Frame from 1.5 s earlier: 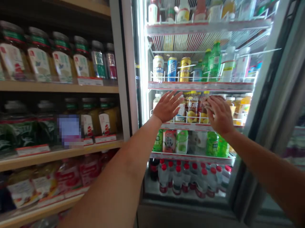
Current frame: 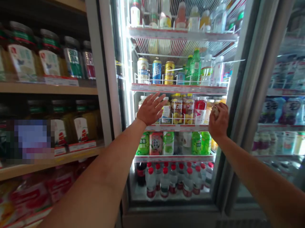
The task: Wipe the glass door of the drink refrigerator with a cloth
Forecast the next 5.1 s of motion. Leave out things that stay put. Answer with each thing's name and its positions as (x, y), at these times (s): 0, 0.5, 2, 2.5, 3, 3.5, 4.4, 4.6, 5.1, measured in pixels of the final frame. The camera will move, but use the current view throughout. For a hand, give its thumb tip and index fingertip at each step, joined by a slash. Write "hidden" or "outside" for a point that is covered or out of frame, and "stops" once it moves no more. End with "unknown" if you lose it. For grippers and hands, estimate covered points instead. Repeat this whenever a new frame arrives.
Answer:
brown and cream patterned cloth: (216, 112) (210, 111) (181, 128) (178, 122) (180, 128) (212, 138) (199, 127) (171, 143) (153, 142)
left hand: (162, 110)/(169, 101) (161, 110)/(168, 101) (161, 110)/(168, 102) (161, 109)/(167, 101) (162, 109)/(168, 101) (162, 110)/(168, 101) (157, 131)/(159, 120) (157, 131)/(160, 121) (145, 137)/(144, 127)
right hand: (212, 114)/(215, 107) (207, 114)/(210, 105) (181, 131)/(176, 123) (180, 127)/(174, 119) (182, 133)/(176, 126) (210, 141)/(207, 132) (197, 133)/(197, 122) (175, 147)/(168, 139) (153, 149)/(147, 143)

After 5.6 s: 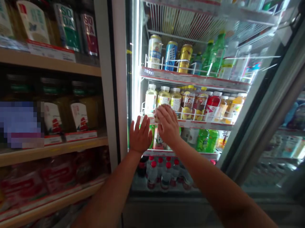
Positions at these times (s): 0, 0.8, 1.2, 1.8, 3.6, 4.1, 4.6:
brown and cream patterned cloth: (159, 117) (164, 107) (169, 123) (203, 116) (223, 125) (230, 122) (235, 128)
right hand: (159, 122)/(154, 111) (165, 115)/(158, 106) (171, 127)/(163, 119) (198, 122)/(199, 109) (222, 128)/(222, 116) (227, 124)/(229, 113) (230, 130)/(237, 119)

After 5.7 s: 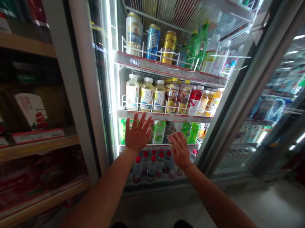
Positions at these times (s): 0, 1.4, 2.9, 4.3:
brown and cream patterned cloth: (172, 139) (168, 138) (153, 131) (165, 119)
left hand: (150, 128)/(152, 116) (148, 128)/(151, 117) (148, 133)/(153, 131) (163, 127)/(169, 117)
right hand: (174, 143)/(174, 133) (168, 143)/(165, 133) (176, 135)/(176, 126) (176, 136)/(176, 126)

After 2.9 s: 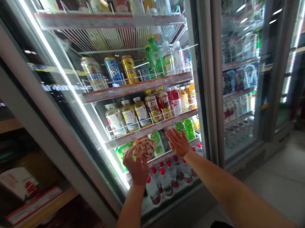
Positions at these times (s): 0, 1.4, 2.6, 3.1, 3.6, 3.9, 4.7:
brown and cream patterned cloth: (145, 149) (151, 133) (123, 133) (141, 129) (144, 137) (132, 127) (123, 123)
left hand: (141, 153)/(144, 149) (153, 140)/(153, 129) (129, 143)/(128, 130) (137, 135)/(142, 125) (137, 140)/(145, 131) (130, 137)/(135, 125) (127, 135)/(131, 122)
right hand: (169, 141)/(165, 133) (170, 141)/(166, 133) (167, 119)/(165, 106) (167, 120)/(166, 107) (168, 120)/(167, 107) (168, 120)/(167, 107) (167, 122)/(166, 108)

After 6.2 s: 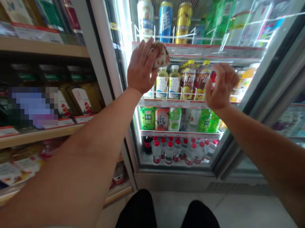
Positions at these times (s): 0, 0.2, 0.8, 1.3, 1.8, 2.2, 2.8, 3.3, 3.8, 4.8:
brown and cream patterned cloth: (159, 55) (153, 52) (149, 51) (168, 69) (192, 76) (191, 65) (179, 38) (187, 68) (180, 61) (165, 48)
left hand: (156, 68)/(159, 49) (151, 63)/(143, 37) (155, 69)/(149, 43) (162, 78)/(169, 69) (186, 73)/(196, 68) (181, 70)/(195, 62) (174, 59)/(183, 40) (176, 73)/(190, 62) (171, 69)/(186, 54) (160, 61)/(167, 43)
right hand: (208, 81)/(212, 64) (208, 62)/(218, 41) (208, 67)/(215, 46) stops

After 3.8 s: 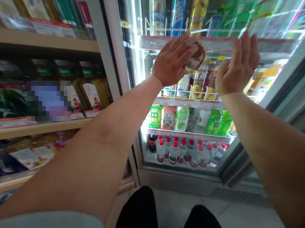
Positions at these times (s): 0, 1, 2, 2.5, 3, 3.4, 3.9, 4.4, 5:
brown and cream patterned cloth: (193, 55) (177, 41) (158, 38) (165, 60) (163, 58) (161, 58) (156, 52) (175, 51) (199, 85)
left hand: (183, 64)/(201, 47) (171, 55)/(180, 35) (159, 55)/(163, 33) (163, 67)/(166, 52) (161, 71)/(167, 54) (159, 67)/(162, 51) (153, 64)/(158, 45) (171, 62)/(180, 47) (196, 83)/(202, 82)

